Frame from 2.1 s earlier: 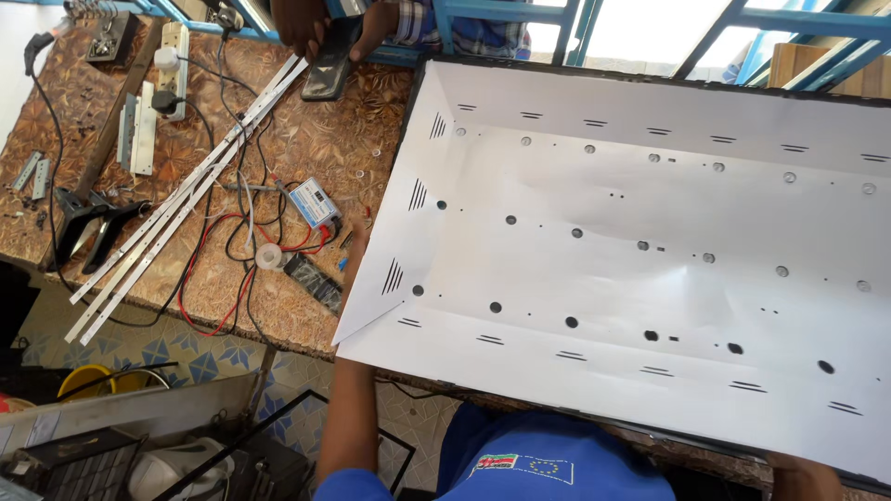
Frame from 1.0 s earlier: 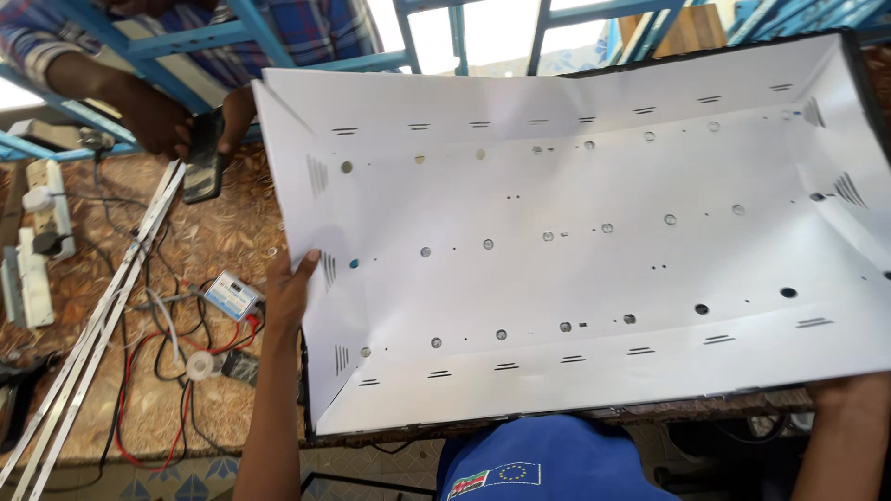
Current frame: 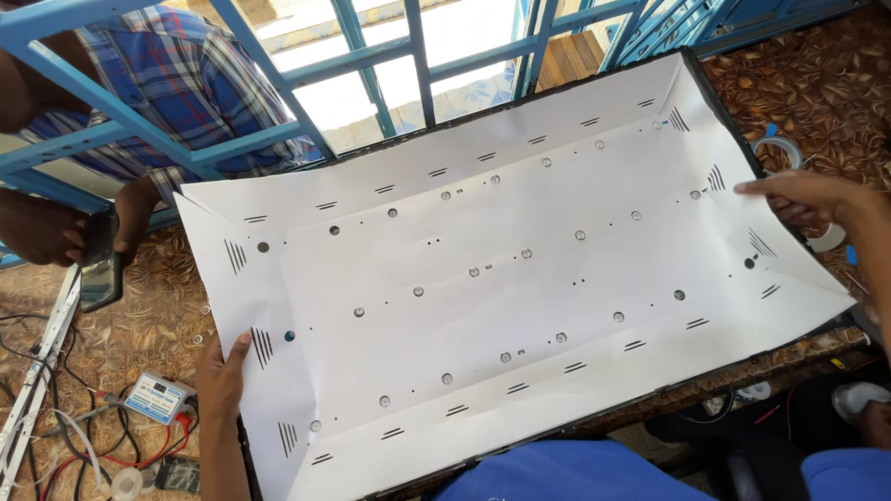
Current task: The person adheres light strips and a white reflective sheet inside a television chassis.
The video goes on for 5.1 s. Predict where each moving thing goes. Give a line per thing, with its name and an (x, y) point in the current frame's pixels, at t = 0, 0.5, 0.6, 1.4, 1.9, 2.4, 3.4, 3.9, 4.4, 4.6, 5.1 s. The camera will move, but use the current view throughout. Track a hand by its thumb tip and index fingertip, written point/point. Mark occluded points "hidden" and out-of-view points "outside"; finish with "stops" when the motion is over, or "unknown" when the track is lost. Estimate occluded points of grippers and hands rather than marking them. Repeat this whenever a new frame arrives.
white perforated reflective sheet: (487, 274) (488, 273) (490, 274) (492, 275) (492, 273) (503, 269) (556, 261) stops
left hand: (247, 342)/(246, 333) (245, 345)/(246, 336) (247, 344)/(246, 335) (250, 343)/(251, 337) (249, 343)/(251, 336) (272, 392)/(275, 375) (370, 429)/(376, 404) (365, 231)/(374, 229) (377, 221)/(380, 222) (379, 223)/(379, 223) (366, 229)/(376, 216)
right hand: (737, 191)/(779, 194) (732, 184)/(742, 176) (733, 181)/(746, 171) (737, 168)/(737, 177) (736, 171)/(738, 167) (695, 135)/(712, 107) (557, 231)/(533, 214) (532, 234)/(518, 223) stops

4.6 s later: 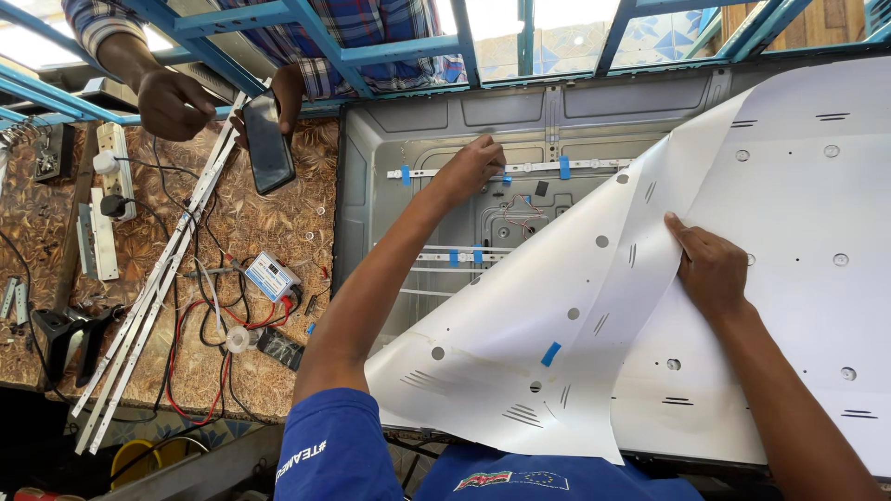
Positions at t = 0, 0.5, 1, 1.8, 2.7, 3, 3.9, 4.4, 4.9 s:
left hand: (505, 174)/(506, 175) (488, 177)/(504, 165) (558, 176)/(568, 171) (557, 194)/(563, 179) (573, 170)/(576, 165) (559, 185)/(561, 170) (571, 170)/(574, 172) (561, 170)/(572, 173) (531, 171)/(543, 170)

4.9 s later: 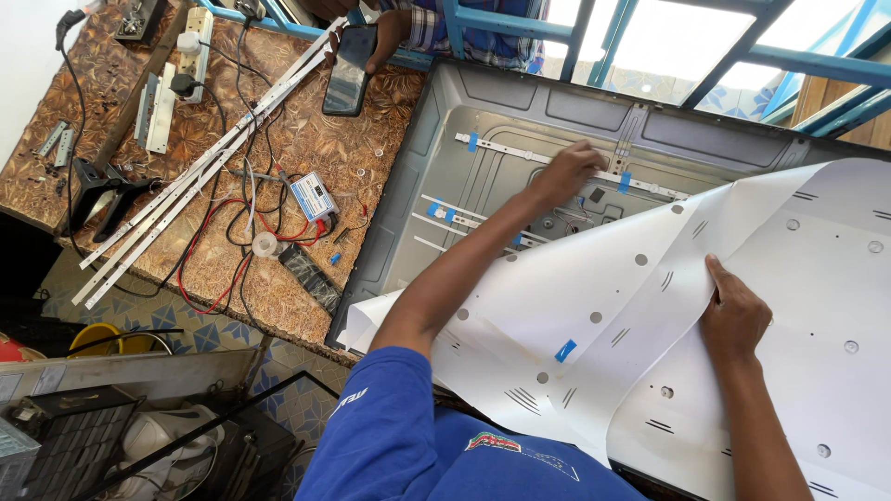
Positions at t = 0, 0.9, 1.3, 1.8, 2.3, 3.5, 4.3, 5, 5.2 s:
white perforated reflective sheet: (710, 313) (706, 308) (696, 306) (659, 283) (649, 282) stops
left hand: (599, 170)/(610, 173) (483, 155)/(480, 143) (570, 190)/(560, 173) (656, 125)/(611, 113) (552, 148)/(557, 145) (619, 232)/(614, 196) (581, 220)/(579, 192) (498, 184)/(488, 163) (495, 182)/(484, 162)
right hand: (721, 290)/(713, 262) (718, 290)/(709, 262) (719, 280)/(755, 252) (710, 275)/(708, 263) (713, 275)/(712, 267) (643, 233)/(662, 212) (678, 242)/(701, 223) (827, 260)/(859, 255) (863, 266)/outside

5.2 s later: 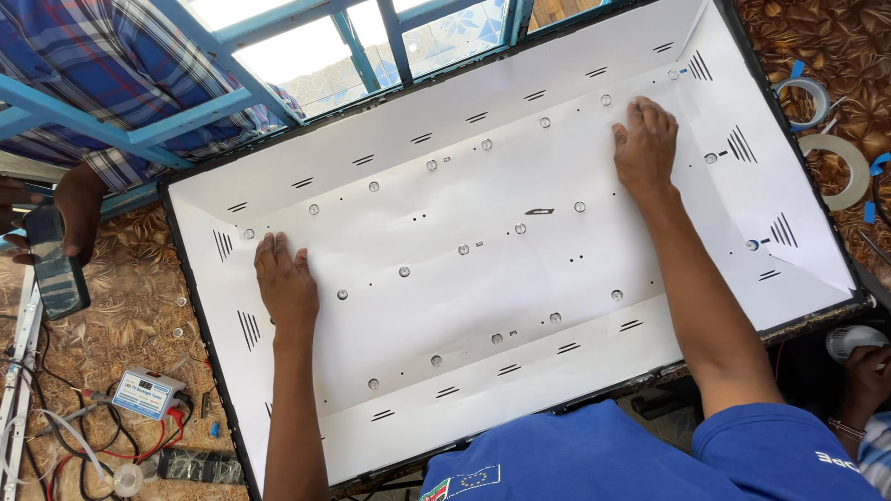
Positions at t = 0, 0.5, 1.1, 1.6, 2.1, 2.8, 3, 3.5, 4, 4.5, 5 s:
left hand: (303, 256)/(282, 244) (418, 204)/(406, 177) (401, 214)/(371, 180) (363, 232)/(330, 200) (382, 189)/(386, 186) (383, 194)/(387, 186) (383, 193)/(387, 186) (315, 216)/(306, 208) (276, 234)/(270, 226) (276, 234)/(270, 226) (437, 233)/(412, 200)
right hand: (610, 124)/(630, 105) (483, 158)/(482, 134) (503, 166)/(514, 128) (542, 147)/(563, 107) (440, 176)/(441, 169) (409, 185)/(409, 178) (390, 193)/(390, 185) (464, 165)/(465, 157) (535, 140)/(532, 125) (575, 125)/(576, 113) (487, 208)/(502, 167)

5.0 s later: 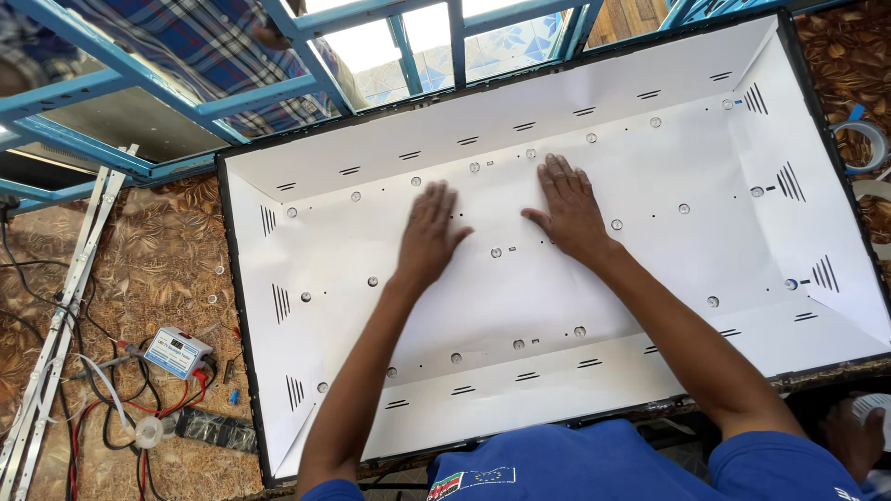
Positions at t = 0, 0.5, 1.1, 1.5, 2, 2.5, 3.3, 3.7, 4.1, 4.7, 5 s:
left hand: (472, 233)/(452, 198) (482, 230)/(460, 198) (483, 231)/(461, 201) (466, 218)/(460, 197) (426, 148)/(419, 119) (423, 136)/(410, 109) (427, 125)/(413, 117) (433, 129)/(416, 124) (443, 157)/(439, 156) (489, 142)/(482, 129) (582, 120)/(579, 95)
right hand: (524, 215)/(543, 177) (594, 185)/(623, 152) (679, 141)/(715, 124) (822, 166)/(822, 157) (847, 259)/(848, 256) (841, 260)/(842, 251) (841, 255)/(847, 250) (844, 251)/(848, 246) (860, 242)/(857, 223) (840, 244)/(856, 239) (841, 244)/(848, 243)

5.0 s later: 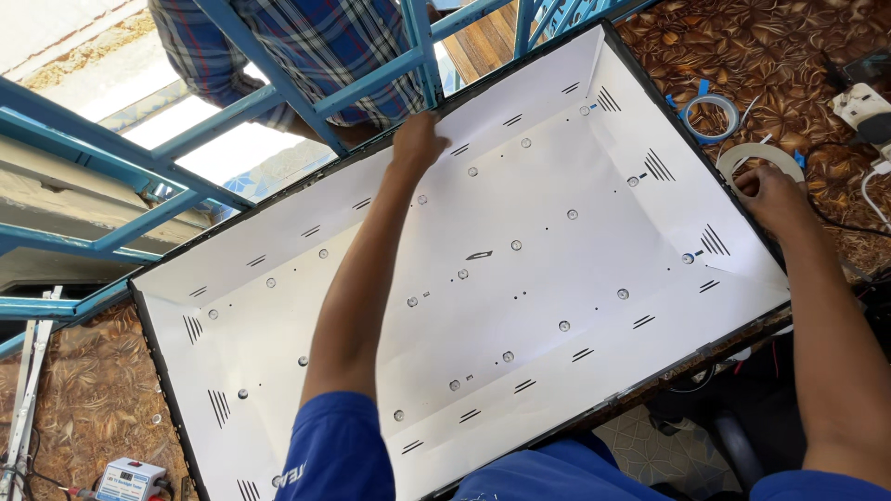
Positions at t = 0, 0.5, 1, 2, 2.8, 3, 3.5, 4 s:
left hand: (453, 150)/(445, 129) (455, 139)/(463, 127) (464, 172)/(475, 157) (422, 191)/(430, 181) (435, 206)/(437, 194) (436, 203)/(438, 191) (450, 227)/(453, 223) (450, 233)/(451, 230)
right hand: (725, 197)/(732, 194) (724, 193)/(731, 193) (724, 191)/(732, 191) (740, 171)/(745, 157) (448, 156)/(453, 154) (444, 151)/(453, 151) (438, 140)/(445, 140) (445, 138)/(429, 114)

